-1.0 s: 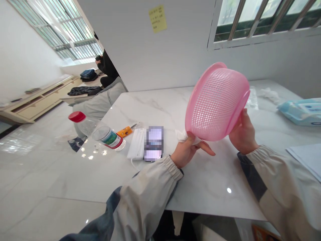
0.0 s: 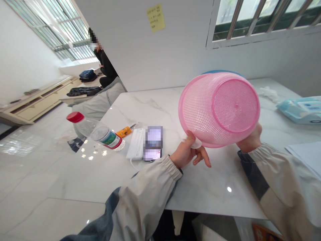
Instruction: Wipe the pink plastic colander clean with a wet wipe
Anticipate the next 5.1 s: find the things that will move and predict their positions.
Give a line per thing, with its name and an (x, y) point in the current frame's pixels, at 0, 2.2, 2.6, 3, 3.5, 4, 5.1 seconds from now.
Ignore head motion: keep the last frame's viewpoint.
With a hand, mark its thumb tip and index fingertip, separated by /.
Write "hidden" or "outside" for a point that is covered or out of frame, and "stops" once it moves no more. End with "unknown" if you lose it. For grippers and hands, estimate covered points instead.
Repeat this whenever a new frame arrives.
pink plastic colander: (219, 109) (214, 111) (207, 121) (205, 128) (206, 129) (216, 114) (205, 129)
white wet wipe: (194, 143) (176, 130) (173, 132) (170, 133) (171, 133) (182, 128) (172, 129)
left hand: (185, 126)/(204, 163) (188, 127)/(186, 118) (183, 125)/(175, 115) (180, 127)/(175, 114) (183, 126)/(178, 115) (191, 129)/(193, 121) (182, 124)/(178, 114)

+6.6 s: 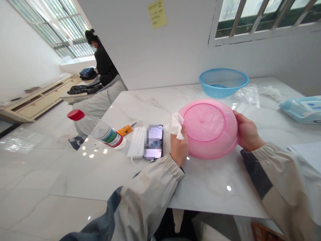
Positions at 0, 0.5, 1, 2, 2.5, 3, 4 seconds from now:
pink plastic colander: (208, 129) (210, 124) (217, 116) (210, 123) (209, 123) (209, 126) (209, 126)
white wet wipe: (176, 126) (177, 124) (185, 126) (178, 125) stops
left hand: (184, 124)/(183, 114) (186, 124)/(184, 112) (194, 126)/(193, 116) (186, 123)/(188, 115) (187, 125)/(186, 114) stops
right hand: (232, 111)/(226, 110) (236, 109)/(233, 110) (249, 109)/(243, 107) (236, 111)/(232, 109) (235, 110)/(231, 109) (232, 110)/(228, 110) (232, 111)/(228, 110)

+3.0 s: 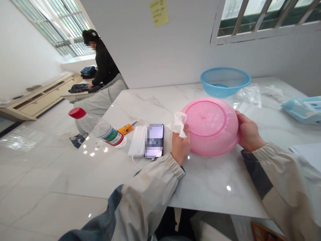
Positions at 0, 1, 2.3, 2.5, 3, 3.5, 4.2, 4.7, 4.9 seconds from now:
pink plastic colander: (210, 126) (210, 126) (210, 127) (210, 127) (210, 132) (210, 130) (218, 116) stops
white wet wipe: (178, 124) (178, 124) (178, 124) (178, 124) (175, 125) (178, 124) (187, 125) (188, 127) (188, 127)
left hand: (187, 123)/(184, 112) (187, 124)/(185, 113) (187, 124)/(185, 112) (187, 124)/(185, 112) (186, 122)/(183, 114) (185, 123)/(185, 113) (193, 128)/(197, 122) (194, 127)/(198, 128) (195, 128)/(198, 137)
right hand: (233, 110)/(229, 111) (233, 111)/(229, 110) (233, 111)/(229, 110) (233, 112)/(229, 110) (229, 113)/(225, 113) (231, 113)/(229, 114) (248, 110)/(245, 109) stops

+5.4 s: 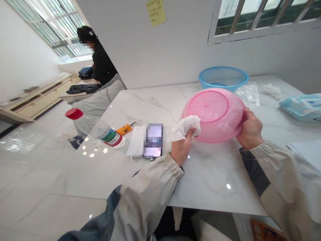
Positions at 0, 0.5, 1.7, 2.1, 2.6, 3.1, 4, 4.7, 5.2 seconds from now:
pink plastic colander: (214, 115) (213, 116) (208, 129) (208, 130) (213, 119) (216, 114) (208, 128) (210, 125) (211, 122)
white wet wipe: (187, 127) (187, 128) (184, 124) (176, 119) (180, 120) (187, 122) (175, 122) (179, 119) (181, 119)
left hand: (194, 126)/(198, 124) (194, 125)/(197, 125) (189, 124)/(192, 118) (178, 121)/(183, 126) (184, 124)/(188, 130) (193, 129)/(194, 128) (181, 121)/(184, 115) (183, 121)/(186, 116) (186, 121)/(188, 117)
right hand: (245, 108)/(240, 108) (244, 108)/(240, 109) (227, 112)/(222, 111) (228, 111)/(226, 112) (241, 107)/(238, 108) (248, 108)/(243, 107) unknown

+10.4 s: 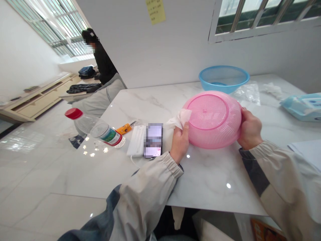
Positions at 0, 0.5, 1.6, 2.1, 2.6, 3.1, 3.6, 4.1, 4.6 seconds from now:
pink plastic colander: (212, 119) (218, 114) (218, 112) (217, 110) (218, 108) (218, 110) stops
white wet wipe: (181, 118) (188, 120) (189, 123) (184, 122) stops
left hand: (187, 121)/(188, 117) (191, 124)/(194, 121) (194, 128)/(193, 133) (189, 124)/(192, 131) (183, 120)/(191, 129) (186, 122)/(193, 130) stops
right hand: (241, 108)/(239, 111) (249, 107)/(246, 110) (252, 106)/(245, 104) (252, 106)/(245, 104) (249, 107)/(247, 110) (249, 107)/(247, 108) (249, 107)/(247, 109) (247, 109)/(245, 109) (247, 108)/(244, 108)

